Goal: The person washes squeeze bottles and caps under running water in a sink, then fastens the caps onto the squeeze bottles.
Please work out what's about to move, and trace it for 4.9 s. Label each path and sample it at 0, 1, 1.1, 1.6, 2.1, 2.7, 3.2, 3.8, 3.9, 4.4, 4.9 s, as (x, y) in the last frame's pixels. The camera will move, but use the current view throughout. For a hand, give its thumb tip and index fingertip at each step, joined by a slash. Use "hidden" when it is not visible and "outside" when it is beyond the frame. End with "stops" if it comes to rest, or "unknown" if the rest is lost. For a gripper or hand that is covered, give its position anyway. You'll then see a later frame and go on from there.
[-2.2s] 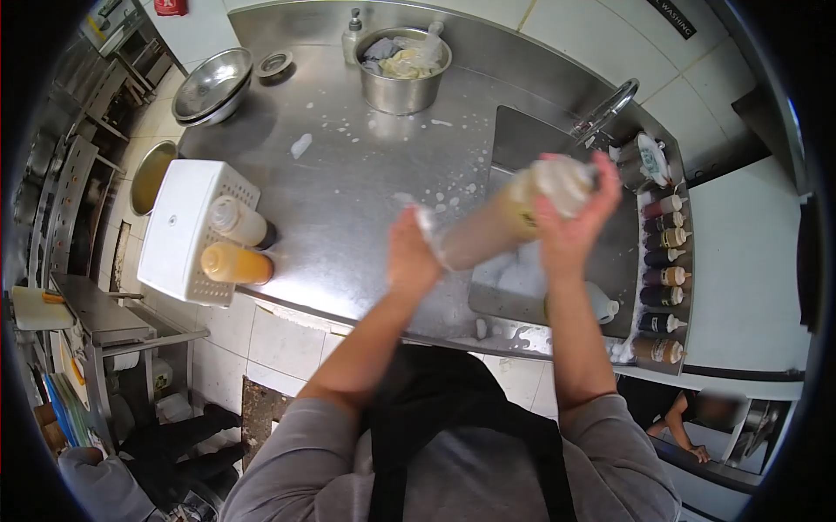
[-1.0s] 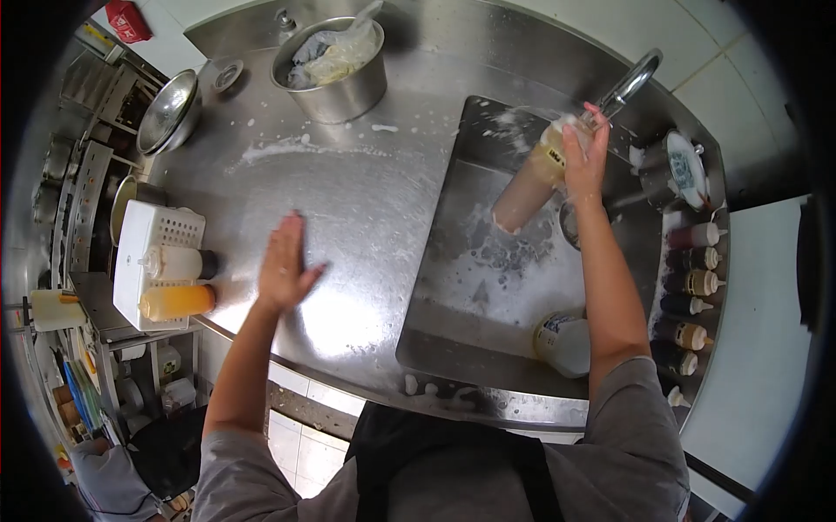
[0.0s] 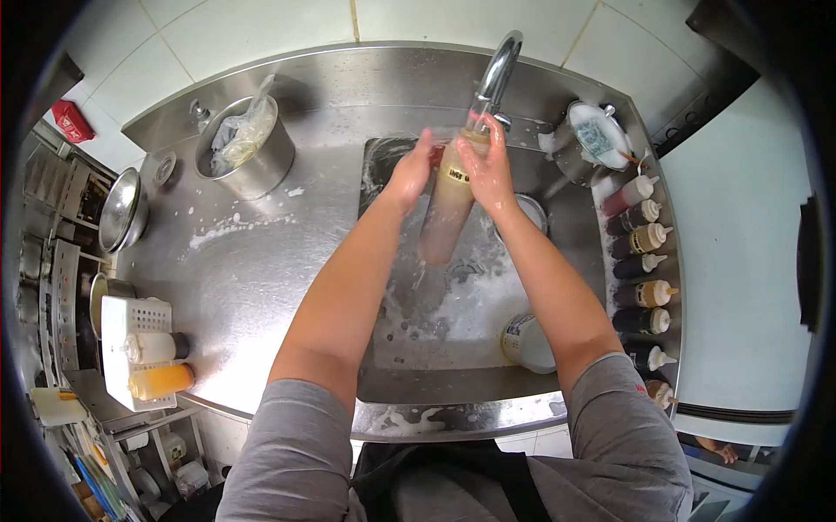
large squeeze bottle of brown sauce with yellow label: (451, 198) (445, 169) (435, 175) (466, 212) (465, 264) (380, 364) (356, 322) (347, 342) (347, 348) (343, 358) (322, 362)
translucent nozzle cap: (475, 130) (490, 115) (489, 120) (490, 146) (491, 225) (428, 347) (421, 312) (420, 336) (417, 343) (416, 361) (353, 392)
left hand: (437, 136)/(438, 139) (407, 189)/(417, 185) (407, 197)/(406, 186) (446, 209)/(466, 231) (461, 313)/(445, 252) (379, 388)/(390, 316) (335, 339)/(334, 295) (334, 356)/(333, 317) (335, 359)/(335, 322) (337, 368)/(334, 334) (327, 371)/(314, 337)
right hand: (457, 142)/(477, 117) (490, 116)/(503, 98) (482, 121)/(500, 107) (482, 167)/(503, 125) (447, 287)/(475, 230) (415, 384)/(380, 333) (401, 288)/(405, 299) (395, 326)/(410, 314) (394, 335)/(408, 327) (393, 353)/(403, 339) (352, 411)/(334, 372)

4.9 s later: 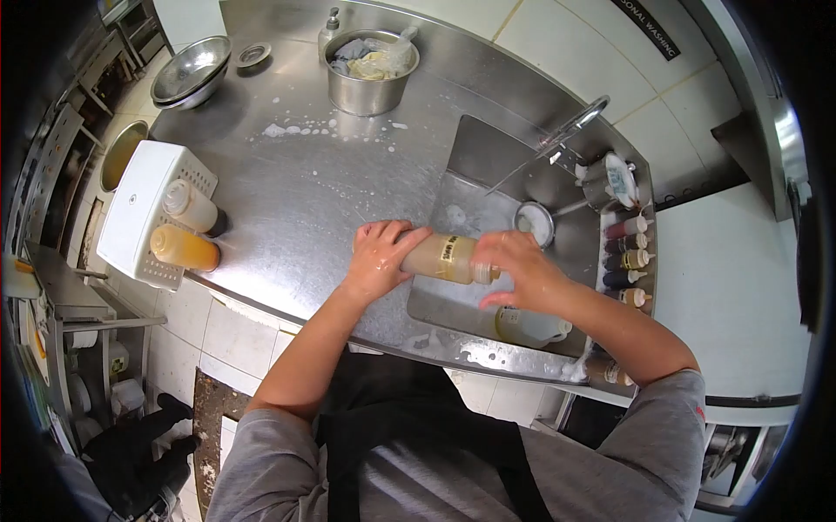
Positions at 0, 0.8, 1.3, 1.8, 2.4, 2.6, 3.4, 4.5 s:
large squeeze bottle of brown sauce with yellow label: (430, 254) (421, 250) (323, 185) (301, 197) stops
translucent nozzle cap: (494, 265) (490, 260) (571, 153) (539, 159) (525, 181) (520, 198) (498, 212) hidden
soapy blue-green scrubbing cloth: (620, 180) (620, 180) (620, 180) (620, 180) (615, 177) (608, 181) (511, 210) (507, 235)
left hand: (409, 272)/(429, 232) (398, 267)/(414, 227) (343, 221)/(318, 183) (493, 183)/(484, 177) (528, 167)/(531, 165) (512, 181)/(524, 182) (501, 203)/(507, 202) (487, 215)/(492, 217)
right hand: (483, 283)/(482, 248) (469, 238)/(486, 205) (554, 156)/(576, 143) (531, 170)/(543, 146) (611, 169)/(630, 170) (605, 174)/(608, 171) (508, 233)/(502, 220) (492, 252)/(492, 236)

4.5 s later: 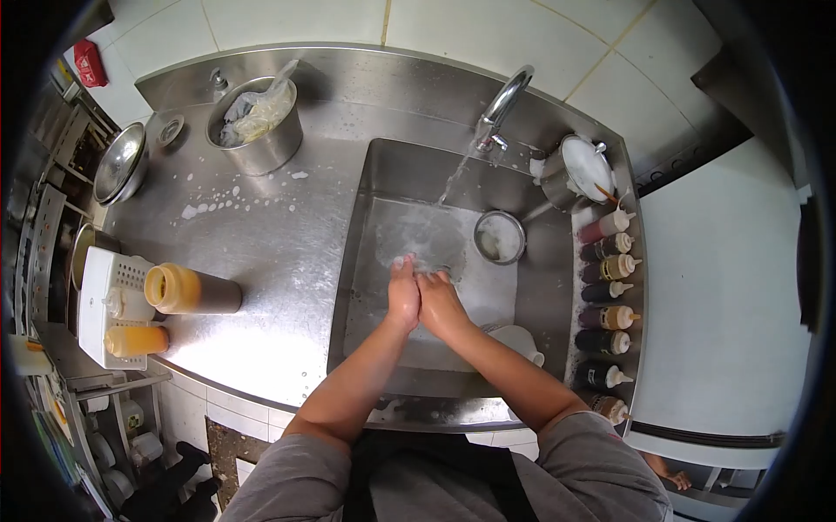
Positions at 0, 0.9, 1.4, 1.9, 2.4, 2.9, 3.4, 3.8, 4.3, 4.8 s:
translucent nozzle cap: hidden (427, 282) (426, 295) (426, 306) (417, 292) (415, 293) (413, 294) (427, 292) (437, 303) hidden
soapy blue-green scrubbing cloth: (438, 274) (447, 287) (431, 310) (444, 306) (433, 306) (438, 313) (428, 317) (474, 310) (466, 286) (448, 316)
left hand: (406, 257)/(417, 256) (423, 272)/(433, 263) (431, 281)/(446, 283) (435, 286)/(447, 293) (420, 267)/(435, 274) (422, 281)/(432, 281) (407, 274)/(421, 276) (408, 268)/(430, 276) (429, 277)/(444, 286) (431, 286)/(443, 286)
right hand: (419, 299)/(415, 281) (440, 291)/(453, 272) (432, 317)/(439, 290) (438, 335)/(428, 331) (441, 317)/(456, 283) (435, 322)/(438, 295) (436, 328)/(440, 302) (486, 304)/(485, 288) (461, 314)/(449, 302) (441, 323)/(432, 305)

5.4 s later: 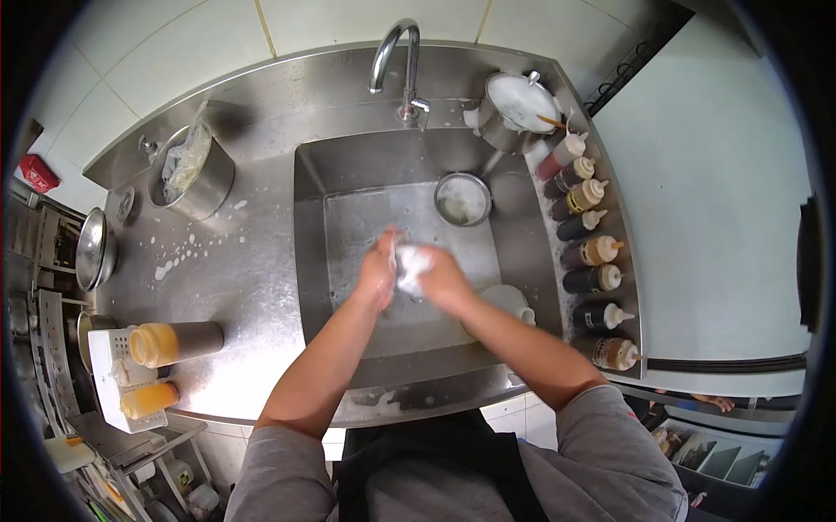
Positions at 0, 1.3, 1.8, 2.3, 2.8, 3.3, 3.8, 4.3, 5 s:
translucent nozzle cap: hidden (377, 164) (380, 141) (385, 114) (361, 121) (383, 149) (380, 143) (383, 130) (369, 166)
soapy blue-green scrubbing cloth: (413, 268) (525, 106) stops
left hand: (388, 224)/(409, 232) (363, 142)/(379, 138) (365, 121)/(375, 112) (368, 96)/(385, 95) (336, 145)/(352, 161) (381, 132)/(377, 136) (388, 143)/(387, 139) (395, 132)/(393, 126) (354, 152)/(369, 152)
right hand: (417, 267)/(403, 250) (351, 109)/(355, 130) (374, 119)/(358, 124) (376, 105)/(376, 103) (355, 133)/(356, 105) (412, 243)/(414, 243) (411, 266)/(411, 264) (410, 261)/(411, 262) (349, 128)/(348, 134)

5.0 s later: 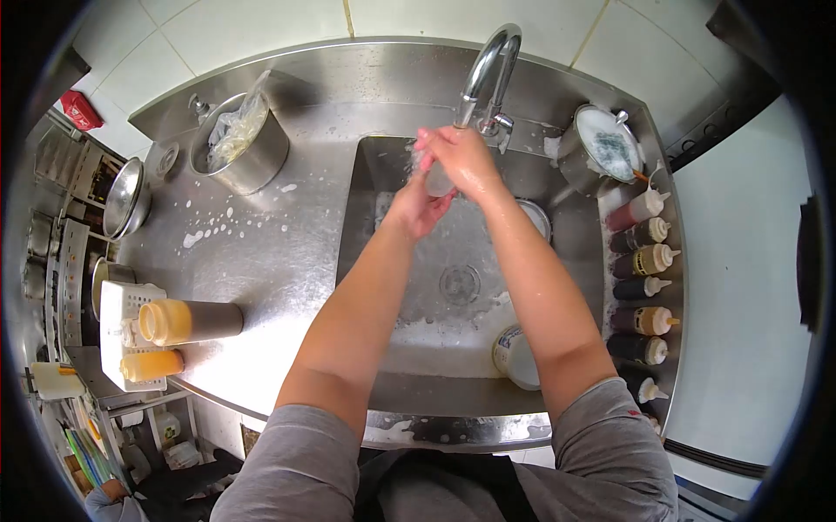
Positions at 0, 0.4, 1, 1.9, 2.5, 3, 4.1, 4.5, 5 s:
translucent nozzle cap: (439, 179) (447, 163) (435, 171) (418, 184) (456, 155) (467, 138) (138, 329) (150, 316) (146, 338)
left hand: (425, 160)/(441, 163) (434, 138)/(450, 139) (375, 279)/(373, 260) (390, 244)/(396, 240) (418, 133)/(452, 130) (450, 117)/(462, 122) (147, 347)/(139, 307) (151, 325)/(143, 301) (146, 354)/(155, 340)
right hand: (428, 134)/(423, 140) (459, 103)/(450, 118) (471, 217)/(466, 212) (408, 186)/(415, 175) (469, 129)/(449, 131) (477, 164)/(484, 139) (168, 346)/(164, 292) stops

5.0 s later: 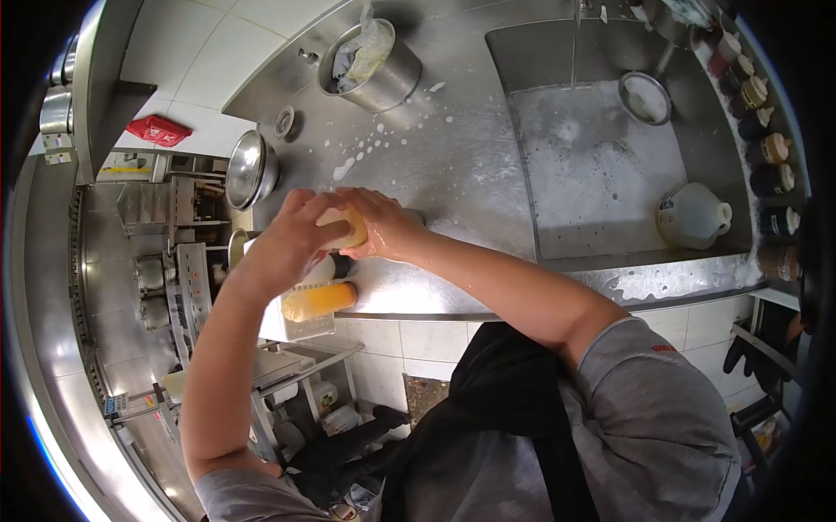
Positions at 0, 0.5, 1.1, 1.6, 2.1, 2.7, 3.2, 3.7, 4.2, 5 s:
translucent nozzle cap: (332, 224) (328, 234) (301, 195) (289, 178) (296, 174) (572, 19) (581, 20) (288, 226) (317, 234) (322, 240)
left hand: (330, 249)/(345, 223) (336, 258)/(351, 231) (310, 186)/(309, 212) (301, 200)/(295, 195) (305, 169)/(282, 177) outside/(571, 10) (593, 32)/(585, 8) (325, 227)/(285, 195) (334, 250)/(323, 211) (338, 253)/(342, 227)
right hand: (345, 253)/(338, 193) (345, 255)/(335, 197) (346, 258)/(336, 199) (379, 268)/(374, 189) (460, 239)/(453, 202) (494, 232)/(482, 219) (569, 18)/(565, 20) (581, 25)/(597, 13) (344, 260)/(336, 194) (339, 256)/(333, 200)

